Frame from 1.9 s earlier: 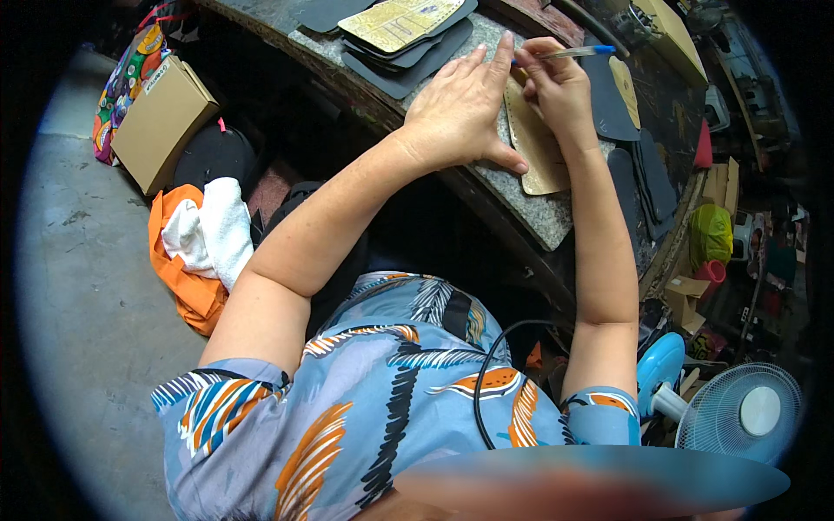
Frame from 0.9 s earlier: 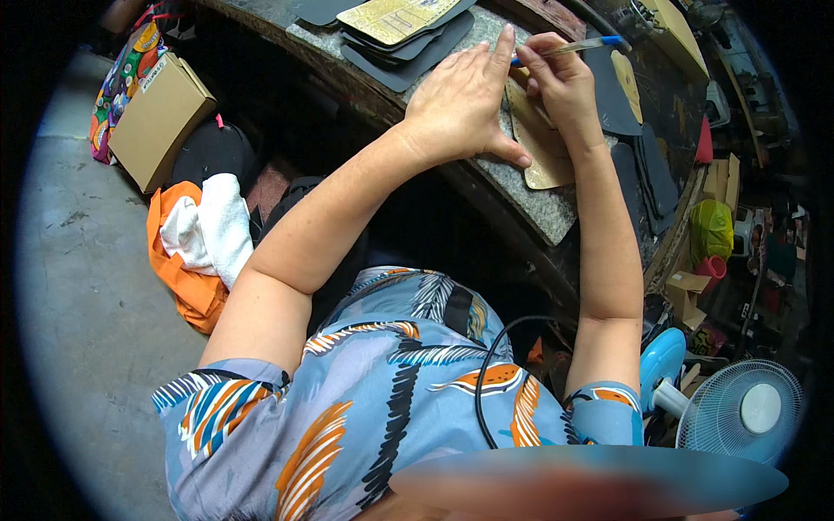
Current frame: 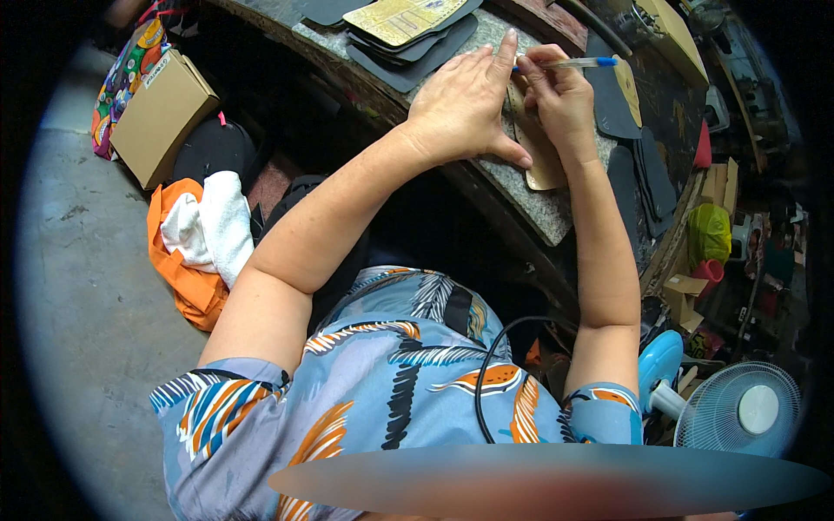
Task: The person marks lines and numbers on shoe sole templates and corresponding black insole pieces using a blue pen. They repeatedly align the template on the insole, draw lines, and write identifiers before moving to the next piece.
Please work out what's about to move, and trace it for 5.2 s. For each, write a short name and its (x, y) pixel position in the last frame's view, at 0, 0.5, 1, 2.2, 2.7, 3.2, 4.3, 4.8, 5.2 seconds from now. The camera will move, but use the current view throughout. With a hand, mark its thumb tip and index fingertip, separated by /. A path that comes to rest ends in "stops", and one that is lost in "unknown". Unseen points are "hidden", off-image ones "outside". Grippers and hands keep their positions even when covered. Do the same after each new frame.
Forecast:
blue ballpoint pen: (564, 65) (558, 62) (573, 78) (581, 92) (569, 95) (561, 98) (568, 100) (526, 128) (603, 114)
large glossy tan sole template: (536, 132) (534, 134) (538, 127) (537, 128) (530, 130) (530, 130) (534, 129) (536, 102) (545, 126)
left hand: (524, 156)/(510, 30) (529, 159)/(506, 32) (528, 159)/(508, 34) (527, 154)/(522, 59) (521, 162)/(521, 71) (517, 159)/(524, 63) (517, 157)/(516, 70) (512, 141)/(517, 70) (515, 160)/(520, 69)
right hand: (524, 58)/(525, 57) (519, 65)/(519, 61) (531, 73)/(528, 69) (534, 90)/(533, 84) (524, 96)/(526, 90) (523, 101)/(524, 99) (525, 115)/(525, 114) (508, 135)/(515, 131) (584, 131)/(580, 118)

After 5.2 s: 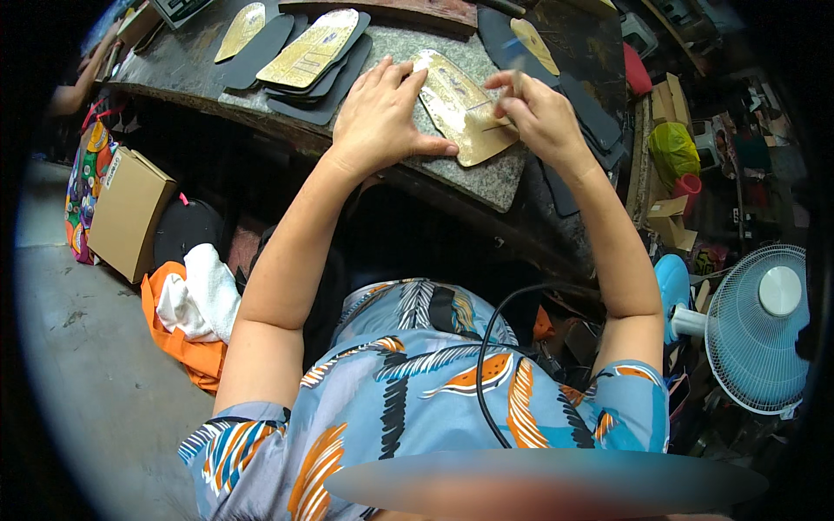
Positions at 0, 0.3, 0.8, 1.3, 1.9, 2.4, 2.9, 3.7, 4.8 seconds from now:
blue ballpoint pen: (511, 76) (482, 101) (679, 155) (649, 183) (646, 179) (646, 179) (669, 176) (507, 107) (486, 88)
large glossy tan sole template: (463, 108) (461, 113) (640, 139) (617, 161) (612, 162) (613, 161) (632, 155) (479, 136) (469, 123)
black insole piece: hidden hidden (607, 141) (562, 124) stops
black insole piece marked with a number: (507, 47) (507, 47) (507, 47) (507, 47) (509, 48) (493, 84) (466, 128) (433, 112) (437, 131)
left hand: (447, 149)/(422, 66) (448, 150)/(421, 50) (445, 155)/(424, 60) (448, 148)/(433, 65) (518, 100)/(517, 93) (494, 143)/(492, 142) (435, 135)/(435, 104) (439, 140)/(420, 91) (439, 139)/(421, 83)
right hand: (498, 98)/(492, 88) (488, 120)/(504, 110) (648, 161)/(639, 153) (629, 177)/(620, 177) (630, 177)/(619, 172) (628, 177)/(620, 175) (645, 171)/(640, 159) (506, 137)/(494, 103) (494, 122)/(477, 92)

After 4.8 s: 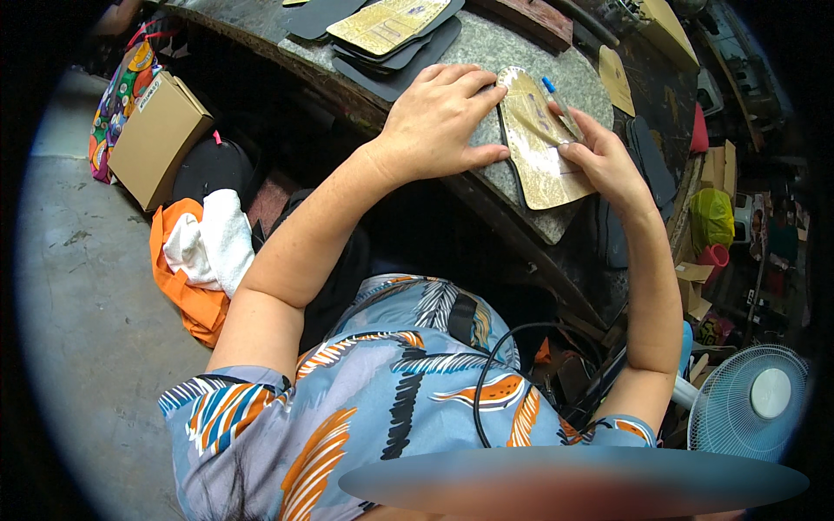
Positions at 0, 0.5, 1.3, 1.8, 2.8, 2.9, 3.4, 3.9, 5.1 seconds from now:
blue ballpoint pen: (563, 109) (559, 111) (556, 143) (566, 141) (556, 149) (558, 146) (587, 145) (572, 147) (545, 43)
left hand: (504, 150)/(501, 85) (501, 112)/(502, 85) (507, 142)/(500, 86) (513, 149)/(517, 101) (509, 146)/(516, 102) (509, 145)/(516, 101) (509, 142)/(514, 100) (509, 166)/(515, 98) (514, 175)/(512, 101)
right hand: (562, 147)/(552, 110) (561, 144)/(554, 108) (558, 167)/(569, 142) (569, 163)/(577, 140) (571, 172)/(573, 151) (570, 173)/(575, 151) (573, 170)/(575, 146) (569, 181)/(573, 151) (524, 39)/(531, 43)

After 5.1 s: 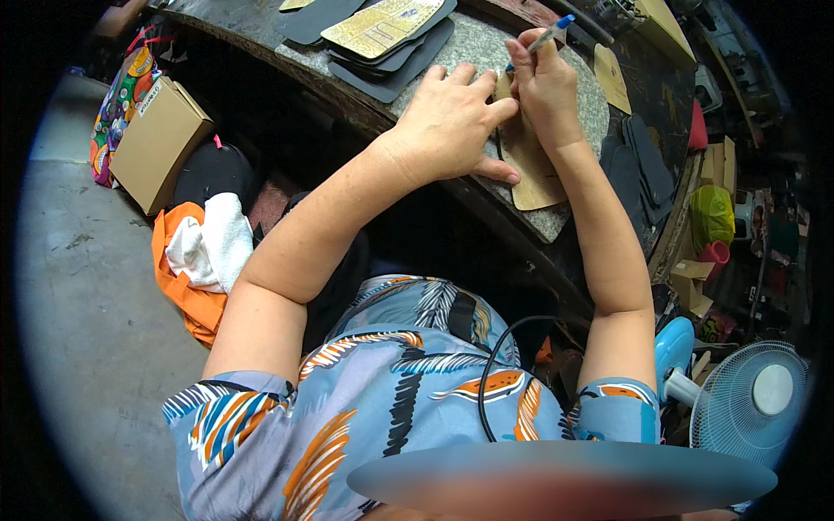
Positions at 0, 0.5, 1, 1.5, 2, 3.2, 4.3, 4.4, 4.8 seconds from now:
blue ballpoint pen: (540, 43) (562, 45) (562, 46) (557, 42) (558, 41) (547, 42) (564, 47) (572, 53) (565, 49)
right hand: (519, 39)/(526, 43) (540, 33)/(535, 37) (532, 37)/(529, 36) (525, 38)/(523, 40) (529, 38)/(527, 39) (532, 39)/(531, 41) (544, 41)/(543, 43) (550, 40)/(546, 43) (541, 45)/(540, 48)

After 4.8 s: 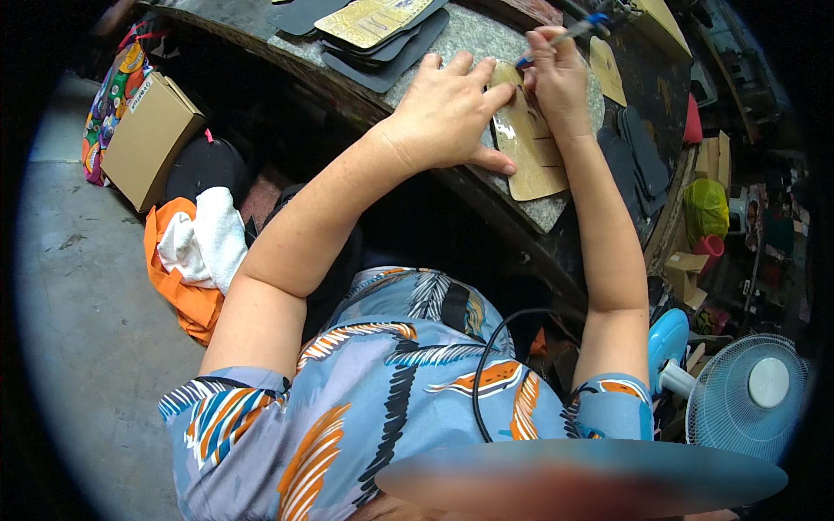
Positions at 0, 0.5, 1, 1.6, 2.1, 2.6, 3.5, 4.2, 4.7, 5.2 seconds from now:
blue ballpoint pen: (560, 40) (568, 44) (573, 53) (576, 56) (568, 54) (565, 55) (579, 59) (565, 68) (588, 68) (584, 68)
right hand: (537, 36)/(535, 40) (547, 33)/(544, 39) (556, 41)/(547, 44) (550, 47)/(543, 49) (547, 53)/(543, 52) (542, 55)/(538, 57) (558, 53)/(550, 52) (536, 68)/(533, 64) (560, 62)/(552, 58) (560, 66)/(551, 68)

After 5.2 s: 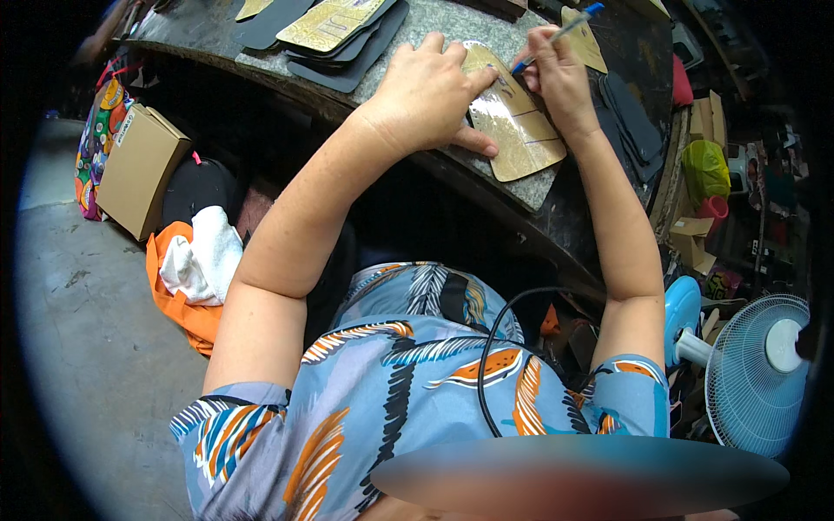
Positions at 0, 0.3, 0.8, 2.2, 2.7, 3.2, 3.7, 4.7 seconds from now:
blue ballpoint pen: (556, 38) (557, 38) (575, 45) (603, 102) (534, 41) (546, 34) (533, 50) (550, 60)
large glossy tan sole template: (512, 113) (512, 114) (506, 112) (590, 132) (584, 154) stops
left hand: (486, 143)/(489, 67) (485, 143)/(489, 68) (490, 149)/(491, 65) (493, 148)/(460, 36) (488, 107)/(456, 33) (464, 84)/(460, 29) (470, 94)/(456, 50) (475, 105)/(480, 70)
right hand: (531, 39)/(523, 42) (533, 36)/(525, 39) (561, 65)/(548, 58) (599, 114)/(601, 111) (531, 58)/(523, 52) (538, 59)/(523, 53) (528, 75)/(518, 70) (529, 95)/(522, 76)

